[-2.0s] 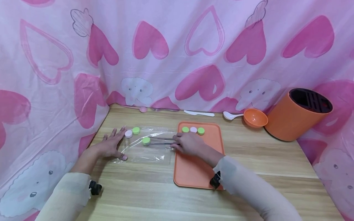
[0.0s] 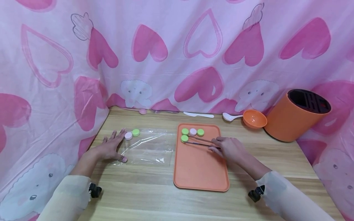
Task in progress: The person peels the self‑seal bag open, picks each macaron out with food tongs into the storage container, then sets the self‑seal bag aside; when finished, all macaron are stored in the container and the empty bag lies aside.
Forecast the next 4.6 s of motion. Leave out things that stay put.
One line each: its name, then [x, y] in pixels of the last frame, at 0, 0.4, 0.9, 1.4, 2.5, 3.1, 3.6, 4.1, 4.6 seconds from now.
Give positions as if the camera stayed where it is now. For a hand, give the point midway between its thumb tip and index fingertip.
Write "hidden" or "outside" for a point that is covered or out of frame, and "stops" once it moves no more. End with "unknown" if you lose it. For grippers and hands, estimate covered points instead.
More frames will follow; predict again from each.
metal food tongs: [203, 142] [203, 143] [202, 141] [188, 142] [166, 140] [156, 137] [152, 136] stops
right hand: [211, 148] [211, 148] [210, 146] [198, 148] [174, 146] [164, 144] [160, 144] stops

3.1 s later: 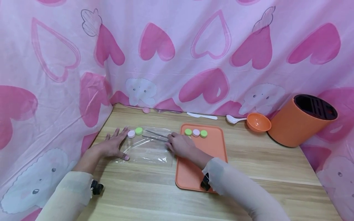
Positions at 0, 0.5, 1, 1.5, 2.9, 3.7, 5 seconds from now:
metal food tongs: [159, 137] [156, 136] [155, 136] [157, 135] [178, 137] [195, 137] [214, 145]
green macaron: [139, 131] [139, 131] [139, 131] [140, 132] [161, 133] [177, 132] [197, 139]
right hand: [168, 144] [164, 143] [163, 142] [165, 142] [187, 142] [202, 143] [223, 153]

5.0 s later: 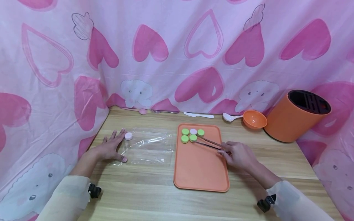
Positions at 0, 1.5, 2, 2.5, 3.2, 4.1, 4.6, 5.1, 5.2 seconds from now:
metal food tongs: [211, 144] [205, 142] [192, 141] [178, 142] [163, 141] [148, 138] [145, 138] stops
right hand: [220, 151] [213, 149] [202, 148] [188, 148] [175, 148] [159, 145] [154, 143] stops

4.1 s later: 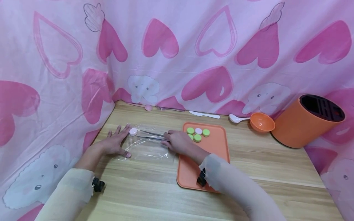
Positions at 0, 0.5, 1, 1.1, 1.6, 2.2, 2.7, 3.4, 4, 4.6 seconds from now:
metal food tongs: [153, 136] [150, 135] [149, 135] [149, 135] [149, 135] [154, 135] [165, 135] [183, 137] [189, 139] [182, 139]
right hand: [164, 142] [159, 141] [157, 140] [157, 141] [158, 141] [164, 141] [174, 140] [191, 143] [200, 143] [192, 144]

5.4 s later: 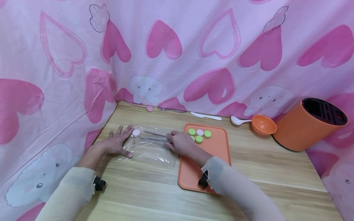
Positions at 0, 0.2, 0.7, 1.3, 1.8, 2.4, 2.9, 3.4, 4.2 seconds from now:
metal food tongs: [157, 138] [153, 137] [151, 136] [161, 136] [176, 136] [204, 137] [222, 146] [227, 149] [239, 149]
pink macaron: [136, 133] [136, 133] [136, 132] [145, 133] [160, 133] [186, 131] [204, 137] [208, 140] [208, 141]
right hand: [167, 144] [164, 143] [160, 143] [170, 142] [186, 142] [213, 144] [231, 153] [235, 156] [248, 158]

